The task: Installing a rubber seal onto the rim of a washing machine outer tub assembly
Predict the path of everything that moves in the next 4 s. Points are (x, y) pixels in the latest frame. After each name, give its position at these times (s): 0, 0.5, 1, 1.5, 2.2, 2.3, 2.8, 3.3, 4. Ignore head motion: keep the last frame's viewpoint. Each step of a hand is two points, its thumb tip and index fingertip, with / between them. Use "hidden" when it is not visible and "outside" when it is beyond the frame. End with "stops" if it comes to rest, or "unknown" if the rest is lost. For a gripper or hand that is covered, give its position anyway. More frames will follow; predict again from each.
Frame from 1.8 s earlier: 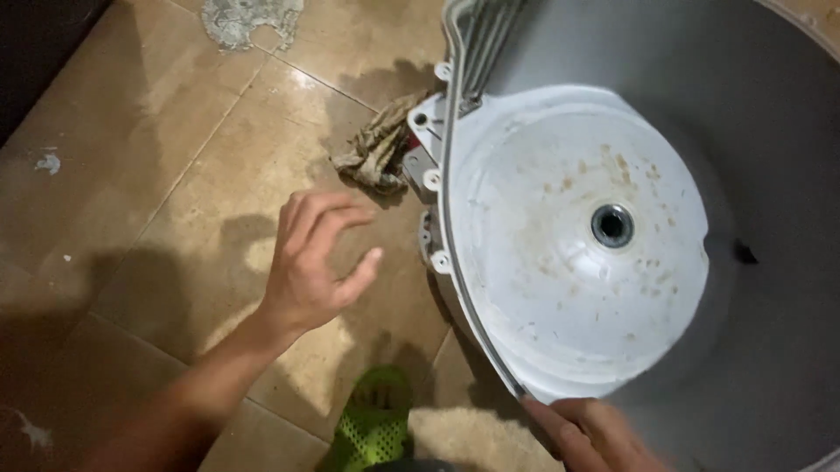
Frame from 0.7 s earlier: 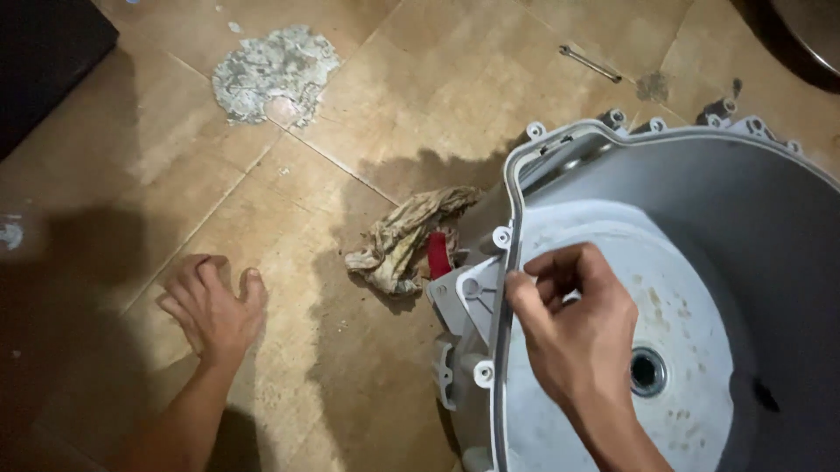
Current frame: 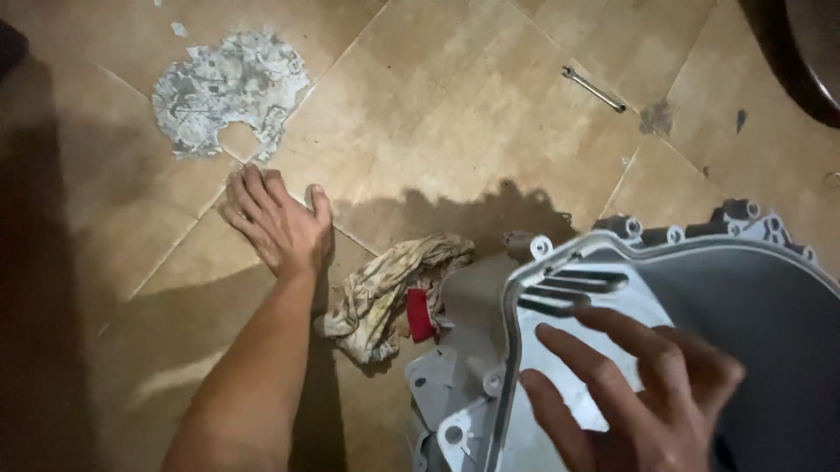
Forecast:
thin grey rubber seal: (512, 308) (513, 297) (596, 255) (592, 259) (639, 261) (634, 262) (642, 267) (678, 259) (651, 269)
left hand: (315, 188)/(272, 174) (325, 189)/(283, 173) (327, 187)/(290, 169) (328, 187)/(289, 168) (320, 184)/(288, 170) (321, 184)/(289, 170) (319, 185)/(281, 179) stops
right hand: (525, 372)/(542, 342) (510, 355)/(508, 302) (674, 320)/(681, 289) (579, 355)/(591, 264) (630, 347)/(647, 276) (610, 354)/(634, 277) (618, 313)/(648, 275) (649, 320)/(684, 260) (602, 308)/(652, 264)

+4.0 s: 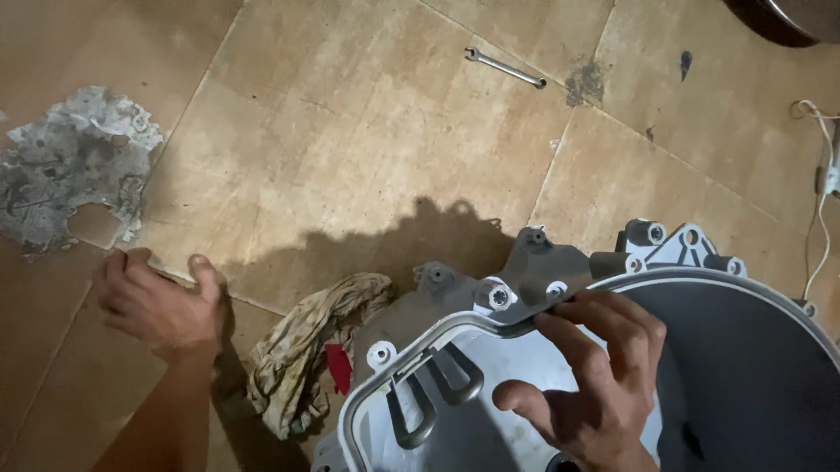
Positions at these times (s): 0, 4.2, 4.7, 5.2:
thin grey rubber seal: (545, 319) (715, 291) stops
right hand: (483, 393)/(539, 320) outside unknown

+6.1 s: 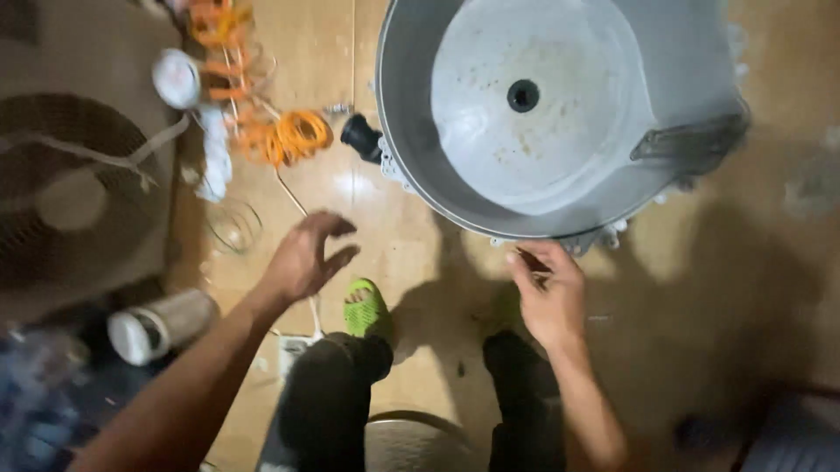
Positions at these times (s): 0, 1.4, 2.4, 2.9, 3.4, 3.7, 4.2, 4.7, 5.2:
thin grey rubber seal: (505, 235) (453, 261) (455, 262) (451, 264) (453, 267) (450, 266) stops
left hand: (358, 259)/(358, 237) (437, 254)/(438, 256) (442, 258)/(441, 257) (448, 255)/(432, 250) (442, 256)/(437, 258) (436, 260)/(436, 261) (445, 256)/(433, 249) (440, 254)/(427, 242) (431, 247)/(430, 243)
right hand: (516, 268)/(526, 261) (468, 268)/(470, 268) (440, 324)/(462, 265) (440, 327)/(468, 276) (435, 324)/(464, 265) (439, 316)/(458, 270) (433, 318)/(458, 262) (437, 323)/(465, 278) (448, 311)/(472, 279)

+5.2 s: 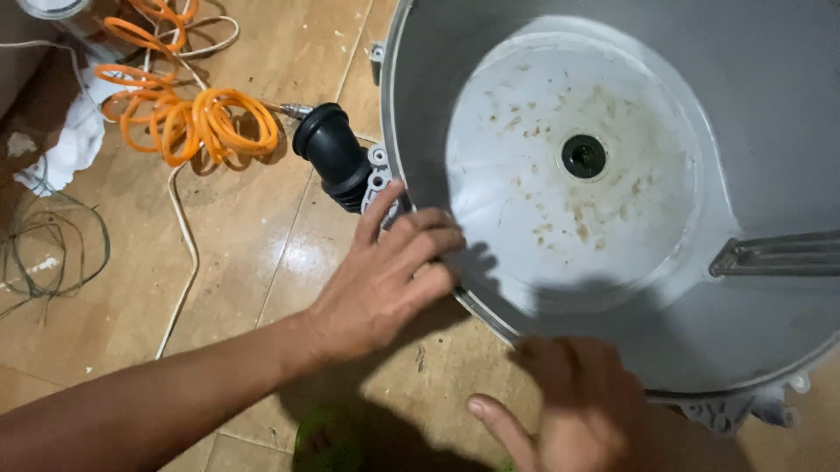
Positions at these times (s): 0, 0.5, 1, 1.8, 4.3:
grey plastic washing machine tub: (604, 184) (604, 184) (604, 184) (604, 184) (492, 108)
thin grey rubber seal: (486, 312) (501, 331) (525, 343) (749, 392) outside
left hand: (457, 286)/(459, 277) (484, 326)/(474, 319) (494, 317)/(462, 295) (647, 311)/(737, 330) (218, 293)/(204, 237)
right hand: (476, 405)/(518, 347) (459, 421)/(505, 341) (535, 440)/(579, 389) (665, 454)/(806, 461) outside/(748, 0)

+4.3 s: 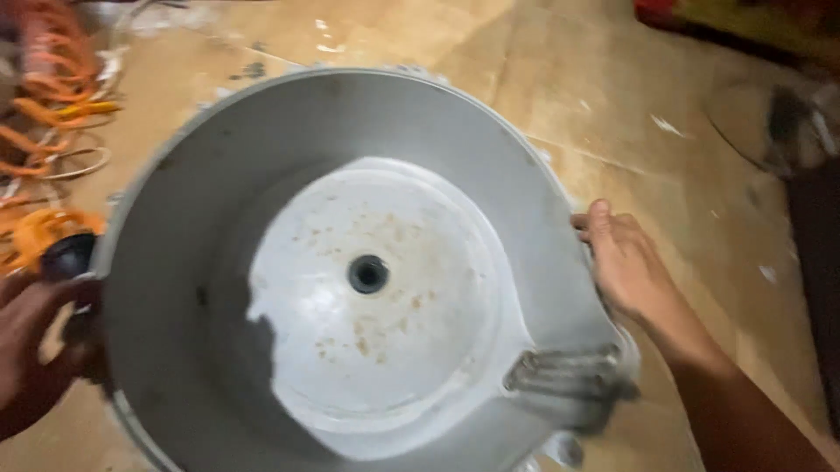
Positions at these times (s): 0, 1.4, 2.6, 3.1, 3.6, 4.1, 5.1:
grey plastic washing machine tub: (354, 275) (269, 221) stops
thin grey rubber seal: (354, 71) (155, 245) (137, 275) (137, 265) (155, 260) (167, 254) (179, 198)
left hand: (91, 345)/(95, 293) (95, 347)/(98, 325) (103, 327)/(108, 314) (123, 275)/(122, 294) (130, 287)/(132, 294) (155, 277)/(143, 296) (160, 217)/(163, 220)
right hand: (603, 204)/(580, 229) (193, 275)/(201, 207) (143, 349)/(147, 256) (149, 339)/(131, 261) (178, 283)/(160, 233) (169, 278)/(170, 233) (185, 257)/(184, 197)

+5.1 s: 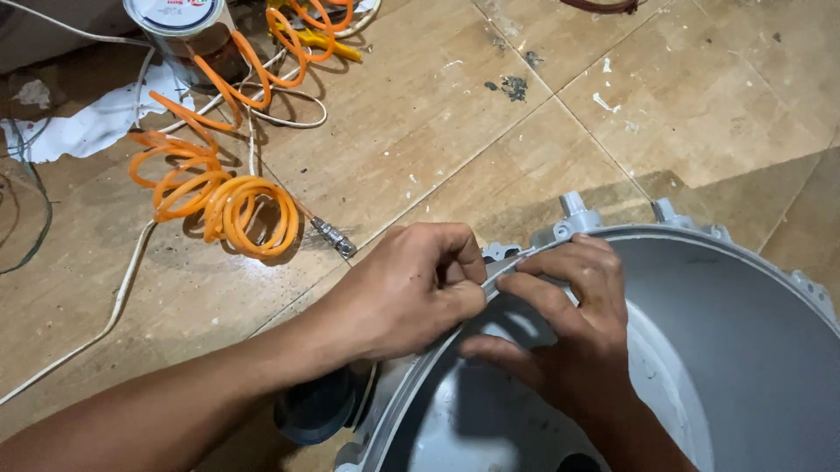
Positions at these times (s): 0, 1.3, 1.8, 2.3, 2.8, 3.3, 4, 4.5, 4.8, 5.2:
thin grey rubber seal: (493, 282) (486, 294) (494, 301) (477, 312) (462, 323) (451, 318) (441, 321) (410, 362) (415, 371) (420, 377)
left hand: (467, 298)/(464, 301) (448, 318)/(459, 299) (462, 316)/(476, 308) (492, 334)/(479, 299) (432, 354)/(455, 323) (454, 359)/(452, 320) (402, 387)/(427, 335) (373, 406)/(410, 282) (381, 414)/(422, 329) (374, 461)/(420, 325)
right hand: (457, 348)/(501, 285) (472, 312)/(510, 280) (471, 333)/(500, 308) (484, 314)/(493, 306) (442, 366)/(455, 349) (446, 354)/(446, 339) (427, 377)/(424, 360) (419, 408)/(408, 381) (427, 395)/(416, 369) (432, 400)/(421, 376)

